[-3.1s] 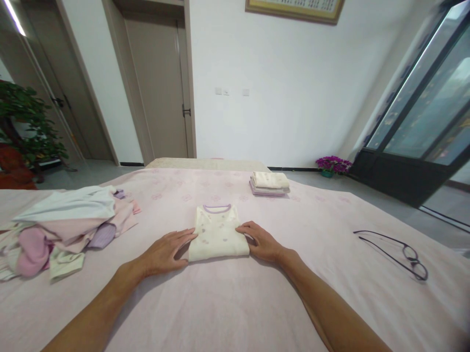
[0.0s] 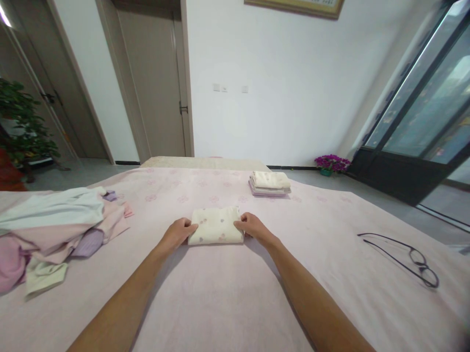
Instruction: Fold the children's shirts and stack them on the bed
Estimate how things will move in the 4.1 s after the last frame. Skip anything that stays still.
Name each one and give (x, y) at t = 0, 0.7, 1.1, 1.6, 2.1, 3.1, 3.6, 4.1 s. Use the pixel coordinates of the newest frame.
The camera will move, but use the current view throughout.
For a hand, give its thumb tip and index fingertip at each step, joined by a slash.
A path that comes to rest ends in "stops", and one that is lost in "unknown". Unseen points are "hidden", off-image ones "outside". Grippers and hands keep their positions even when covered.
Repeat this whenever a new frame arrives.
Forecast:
cream patterned shirt with purple collar: (216, 227) (220, 234) (222, 234) (225, 234) (215, 230) (249, 217) (275, 162) (275, 172)
left hand: (198, 225)/(193, 230) (190, 232)/(194, 234) (212, 230)/(216, 225) (212, 251)/(219, 234) (210, 241)/(210, 236) (188, 218)/(189, 214) (192, 217)/(191, 214) (193, 216)/(193, 214)
right hand: (236, 224)/(240, 224) (248, 229)/(239, 229) (245, 224)/(235, 222) (243, 231)/(236, 232) (219, 250)/(214, 233) (257, 216)/(252, 213) (278, 166)/(280, 160) (272, 172)/(270, 166)

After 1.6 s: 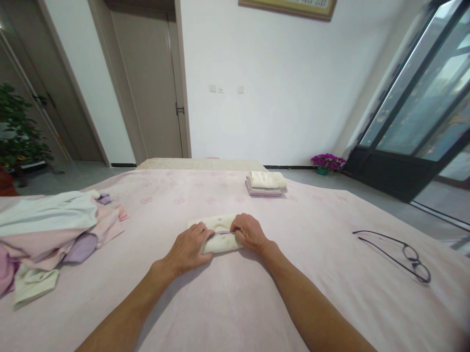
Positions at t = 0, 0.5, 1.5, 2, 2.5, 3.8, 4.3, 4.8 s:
cream patterned shirt with purple collar: (221, 235) (210, 231) (245, 218) (271, 162) (271, 172) stops
left hand: (208, 252)/(215, 235) (205, 243)/(206, 238) (184, 220)/(185, 216) (187, 219)/(187, 216) (189, 218)/(189, 216) (191, 220)/(195, 218) (187, 222)/(191, 217) (86, 229)/(88, 219)
right hand: (239, 231)/(232, 233) (215, 251)/(210, 235) (254, 216)/(249, 213) (274, 166)/(275, 160) (268, 172)/(266, 166) (241, 192)/(240, 185) (226, 239)/(226, 225) (227, 239)/(227, 225)

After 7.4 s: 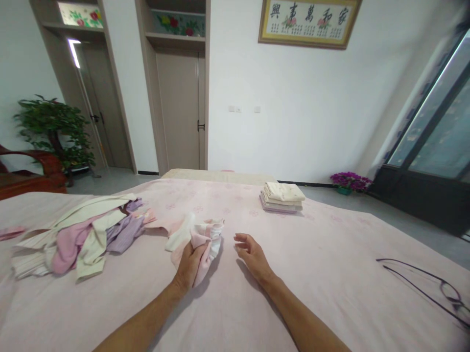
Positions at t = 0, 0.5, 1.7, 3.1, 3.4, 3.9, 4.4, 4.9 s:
white shirt with pink sleeves: (200, 242) (216, 257) (216, 252) (213, 257) (214, 256) stops
left hand: (209, 243)/(210, 242) (216, 248)/(219, 247) (194, 232)/(206, 231) (205, 240)/(211, 229) (204, 237)/(213, 230) (208, 240)/(219, 236) stops
right hand: (237, 249)/(236, 237) (235, 251)/(233, 236) (257, 234)/(254, 238) (218, 264)/(212, 255) (219, 264)/(214, 261) (224, 257)/(222, 255) (223, 255)/(222, 257) (228, 249)/(228, 255)

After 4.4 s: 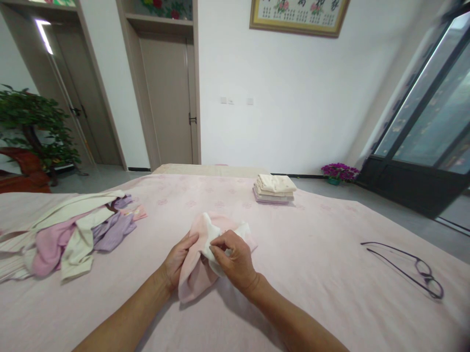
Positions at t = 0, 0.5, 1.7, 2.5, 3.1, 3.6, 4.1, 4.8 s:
white shirt with pink sleeves: (208, 251) (208, 252) (207, 251) (203, 234) (212, 194) (223, 247) (221, 242) (227, 237)
left hand: (204, 235)/(214, 230) (201, 234)/(212, 231) (196, 232)/(211, 231) (172, 212)/(183, 208) (123, 141)/(135, 134) (181, 204)/(179, 205) (190, 206)/(190, 205) (213, 219)/(212, 210)
right hand: (215, 247)/(213, 249) (219, 241)/(219, 246) (231, 229)/(224, 240) (249, 225)/(251, 230) (301, 150)/(300, 157) (258, 199)/(259, 202) (252, 206)/(254, 210) (276, 218)/(274, 221)

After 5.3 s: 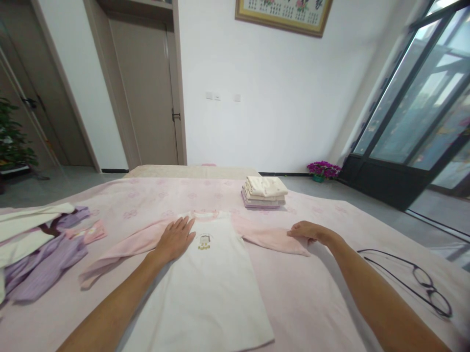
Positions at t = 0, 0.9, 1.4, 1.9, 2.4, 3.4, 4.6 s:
left hand: (193, 234)/(193, 221) (194, 233)/(194, 221) (235, 238)/(237, 227) (244, 255)/(250, 244) (243, 255)/(250, 246) (217, 244)/(231, 238) (112, 244)/(118, 248)
right hand: (287, 235)/(294, 237) (283, 223)/(282, 225) (262, 224)/(266, 225) (261, 218)/(260, 216) (276, 237)/(279, 225) (254, 228)/(255, 218) (254, 227)/(256, 217)

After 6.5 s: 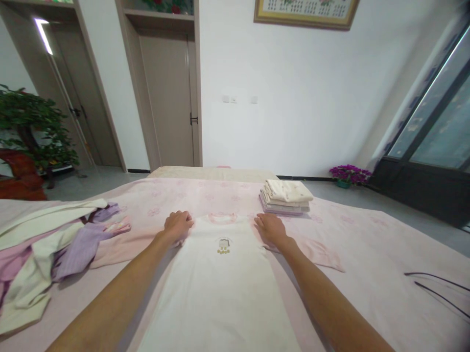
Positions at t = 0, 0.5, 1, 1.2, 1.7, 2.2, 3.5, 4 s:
left hand: (191, 222)/(189, 223) (191, 216)/(192, 213) (150, 234)/(152, 222) (146, 229)/(146, 221) (192, 239)/(193, 235) (191, 239)/(193, 241) (190, 238)/(189, 243) (189, 236)/(190, 238)

